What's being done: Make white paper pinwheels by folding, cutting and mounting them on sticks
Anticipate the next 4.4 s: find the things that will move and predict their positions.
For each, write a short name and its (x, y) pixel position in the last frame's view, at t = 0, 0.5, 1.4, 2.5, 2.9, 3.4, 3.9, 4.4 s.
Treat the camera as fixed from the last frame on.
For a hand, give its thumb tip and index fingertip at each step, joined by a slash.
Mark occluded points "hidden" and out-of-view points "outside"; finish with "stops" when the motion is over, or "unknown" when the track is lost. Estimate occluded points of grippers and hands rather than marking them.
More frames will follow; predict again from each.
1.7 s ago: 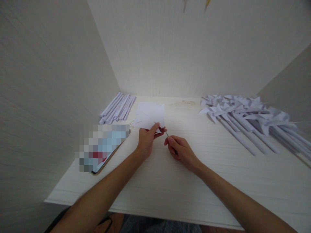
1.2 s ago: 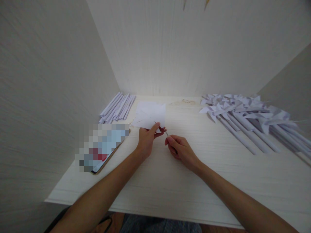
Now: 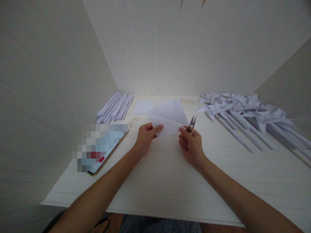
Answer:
creased white paper square: (168, 120) (163, 119) (159, 127) (158, 124) (159, 126) (159, 127) (159, 126) (152, 124)
small metal thread snips: (191, 127) (182, 131) (178, 132) (178, 132) (180, 132) (179, 132) (180, 131) (173, 132)
left hand: (164, 126)/(163, 125) (167, 128)/(165, 127) (167, 129)/(163, 131) (169, 130)/(165, 133) (169, 130)/(165, 130) (169, 130)/(165, 129) (170, 131)/(166, 129) (162, 125)/(160, 125)
right hand: (179, 128)/(184, 132) (171, 132)/(175, 136) (168, 136)/(168, 137) (168, 134)/(170, 138) (168, 135)/(170, 138) (167, 135)/(169, 137) (169, 133)/(170, 138) (170, 131)/(166, 136)

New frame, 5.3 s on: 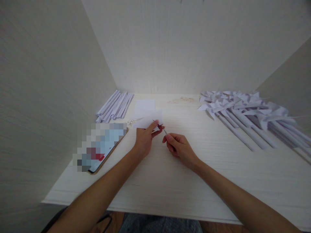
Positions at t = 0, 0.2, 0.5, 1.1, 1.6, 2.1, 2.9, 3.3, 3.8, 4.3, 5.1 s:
creased white paper square: (148, 120) (148, 121) (149, 121) (149, 122) (157, 124) stops
small metal thread snips: (168, 136) (168, 136) (168, 136) (168, 133) (181, 130) (180, 130) stops
left hand: (160, 121)/(158, 121) (160, 122)/(158, 121) (161, 122)/(159, 122) (160, 122)/(159, 123) (167, 128)/(165, 128) (169, 131)/(166, 129) (168, 130)/(165, 130) stops
right hand: (165, 134)/(163, 143) (166, 134)/(164, 143) (166, 134)/(164, 143) (167, 132)/(165, 144) (171, 130)/(172, 136) (169, 133)/(172, 136) (167, 135)/(171, 137) (167, 136)/(169, 135) (167, 135)/(171, 138) (165, 135)/(171, 139) (164, 137)/(168, 136)

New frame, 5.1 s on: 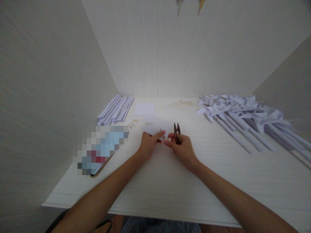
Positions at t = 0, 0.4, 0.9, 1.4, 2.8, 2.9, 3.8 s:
creased white paper square: (157, 127) (159, 127) (156, 126) (164, 126) (163, 125) (162, 126) (158, 124)
small metal thread snips: (178, 135) (179, 134) (177, 135) (188, 130) (184, 132) (182, 132) (177, 135)
left hand: (166, 132)/(164, 132) (168, 133)/(165, 132) (163, 128)/(160, 126) (161, 128)/(160, 128) (165, 131)/(164, 133) (166, 131)/(164, 132) (165, 130)/(162, 132)
right hand: (163, 140)/(167, 139) (166, 137)/(169, 141) (165, 138)/(167, 140) (176, 131)/(179, 132) (171, 134)/(174, 136) (170, 135)/(172, 137) (165, 139)/(168, 143)

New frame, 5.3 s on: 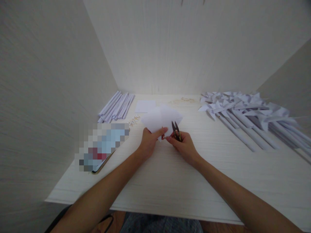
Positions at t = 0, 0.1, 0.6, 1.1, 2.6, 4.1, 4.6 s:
creased white paper square: (161, 120) (161, 118) (160, 118) (157, 117) (148, 115) (168, 119) (165, 119)
small metal thread snips: (177, 132) (177, 131) (179, 130) (180, 131) (179, 132) (198, 125) (180, 130)
left hand: (168, 128)/(164, 131) (168, 129)/(164, 131) (168, 128)/(164, 130) (166, 127)/(162, 126) (158, 121)/(153, 122) (164, 125)/(162, 124) (168, 127)/(167, 125)
right hand: (166, 137)/(172, 142) (167, 137)/(171, 141) (168, 137)/(171, 137) (168, 135)/(170, 137) (167, 136)/(167, 139) (188, 121)/(187, 127) (170, 132)/(177, 141)

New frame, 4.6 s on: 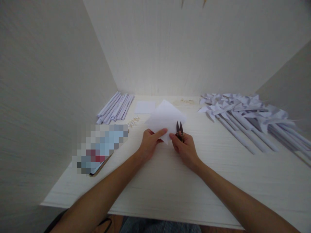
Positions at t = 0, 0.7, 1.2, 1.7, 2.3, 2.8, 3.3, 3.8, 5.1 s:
creased white paper square: (165, 120) (163, 120) (159, 120) (157, 120) (158, 119) (162, 118) (164, 119) (160, 119) (155, 119)
small metal thread snips: (180, 132) (178, 134) (176, 135) (176, 135) (176, 134) (177, 135) (189, 128) (179, 135) (178, 134)
left hand: (167, 129)/(167, 127) (167, 130)/(165, 126) (165, 128)/(162, 123) (162, 126)/(159, 123) (164, 126)/(161, 124) (167, 129)/(164, 125) (160, 124)/(159, 124) (166, 127)/(164, 123) (163, 126)/(161, 125)
right hand: (170, 133)/(176, 143) (166, 137)/(173, 144) (164, 140)/(167, 142) (164, 139)/(165, 141) (165, 138)/(167, 141) (164, 139)/(175, 146) (175, 130)/(180, 134) (167, 137)/(171, 141) (166, 137)/(166, 140)

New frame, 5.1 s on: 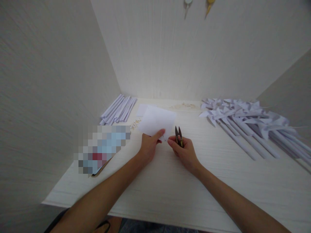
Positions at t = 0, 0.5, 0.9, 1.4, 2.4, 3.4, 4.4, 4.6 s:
creased white paper square: (157, 122) (146, 119) (152, 120) (161, 123) (161, 123) (158, 122) (169, 130) (169, 129)
small metal thread snips: (179, 137) (179, 138) (178, 139) (180, 116) (173, 111) stops
left hand: (165, 129)/(162, 128) (157, 124)/(152, 122) (160, 126)/(156, 125) (166, 132)/(162, 122) (165, 130)/(160, 121) (163, 129)/(161, 123) (167, 132)/(168, 130) (167, 131)/(167, 131)
right hand: (167, 141)/(167, 143) (167, 141)/(167, 144) (167, 141)/(168, 144) (180, 117)/(179, 119) (171, 111)/(170, 113) (172, 138)/(170, 129) (173, 134)/(175, 138) (174, 134)/(175, 138)

